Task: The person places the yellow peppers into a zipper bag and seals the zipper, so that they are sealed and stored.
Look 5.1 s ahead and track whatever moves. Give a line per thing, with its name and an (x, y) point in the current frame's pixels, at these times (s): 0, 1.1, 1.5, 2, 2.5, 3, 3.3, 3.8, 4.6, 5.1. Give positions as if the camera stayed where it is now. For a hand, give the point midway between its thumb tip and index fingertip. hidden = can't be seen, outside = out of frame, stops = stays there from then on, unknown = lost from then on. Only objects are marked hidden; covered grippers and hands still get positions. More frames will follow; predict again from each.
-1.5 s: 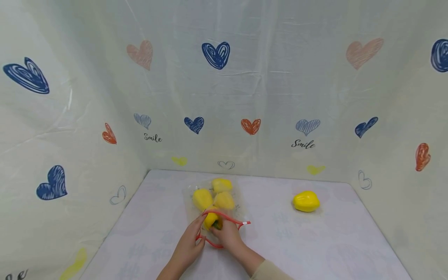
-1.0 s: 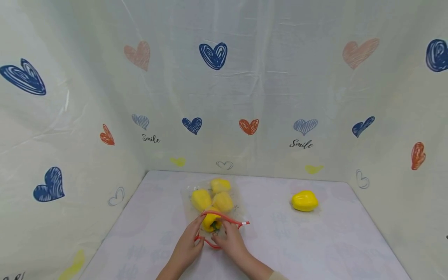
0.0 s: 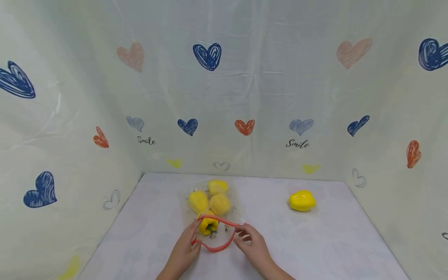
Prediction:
yellow bell pepper: (302, 201) (302, 201) (302, 201) (301, 200) (301, 200) (300, 199) (300, 200) (296, 202) (279, 212) (272, 225)
right hand: (232, 236) (281, 212) (292, 210) (299, 201) (300, 200) (299, 200) (298, 200) (293, 203) (275, 214) (267, 227)

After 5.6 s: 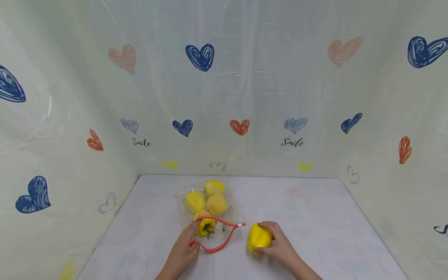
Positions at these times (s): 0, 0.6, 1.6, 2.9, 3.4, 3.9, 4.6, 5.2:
yellow bell pepper: (260, 239) (246, 248) (229, 246) (217, 234) (216, 234) (220, 233) stops
right hand: (254, 240) (239, 249) (223, 247) (215, 232) (215, 231) (216, 236) stops

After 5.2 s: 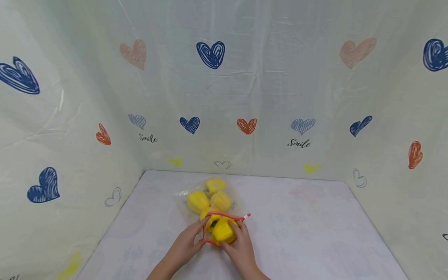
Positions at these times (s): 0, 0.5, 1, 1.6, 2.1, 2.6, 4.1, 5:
yellow bell pepper: (224, 230) (220, 226) (218, 223) (218, 220) (219, 221) stops
left hand: (205, 232) (206, 231) (206, 231) (206, 231) (206, 234) (204, 237) (200, 245) (201, 245)
right hand: (221, 234) (218, 229) (216, 226) (214, 224) (218, 227) (225, 231) (250, 222) (246, 218)

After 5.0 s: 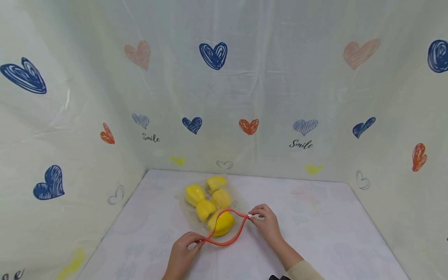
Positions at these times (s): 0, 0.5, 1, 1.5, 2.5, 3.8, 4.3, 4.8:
clear zipper bag with red zip: (215, 210) (216, 210) (219, 210) (222, 208) (233, 210) (241, 212) stops
yellow bell pepper: (221, 223) (222, 221) (225, 217) (228, 212) (239, 203) (247, 203) stops
left hand: (202, 244) (196, 237) (193, 228) (192, 219) (192, 202) (199, 187) (202, 180) (234, 184)
right hand: (247, 218) (250, 215) (254, 211) (258, 207) (274, 200) (284, 200) (282, 195) (282, 194)

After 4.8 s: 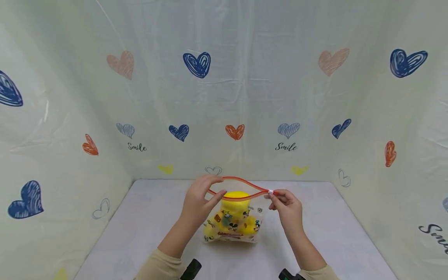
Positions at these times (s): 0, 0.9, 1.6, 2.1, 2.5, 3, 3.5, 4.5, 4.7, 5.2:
yellow bell pepper: (236, 203) hidden hidden hidden hidden hidden (226, 212) stops
left hand: (222, 188) (262, 193) (265, 197) (261, 197) (259, 197) (261, 198) (253, 200) (234, 201) (231, 202) (219, 202)

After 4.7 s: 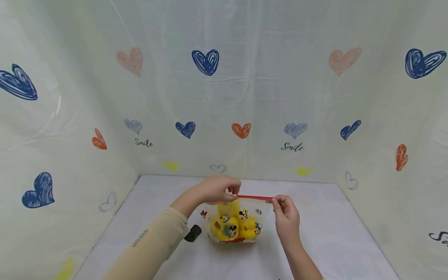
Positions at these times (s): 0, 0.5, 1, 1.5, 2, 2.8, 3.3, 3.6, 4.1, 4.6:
left hand: (234, 200) (223, 200) (215, 199) (207, 200) (201, 200) (191, 200) (192, 199) (194, 196) (203, 212) (214, 215)

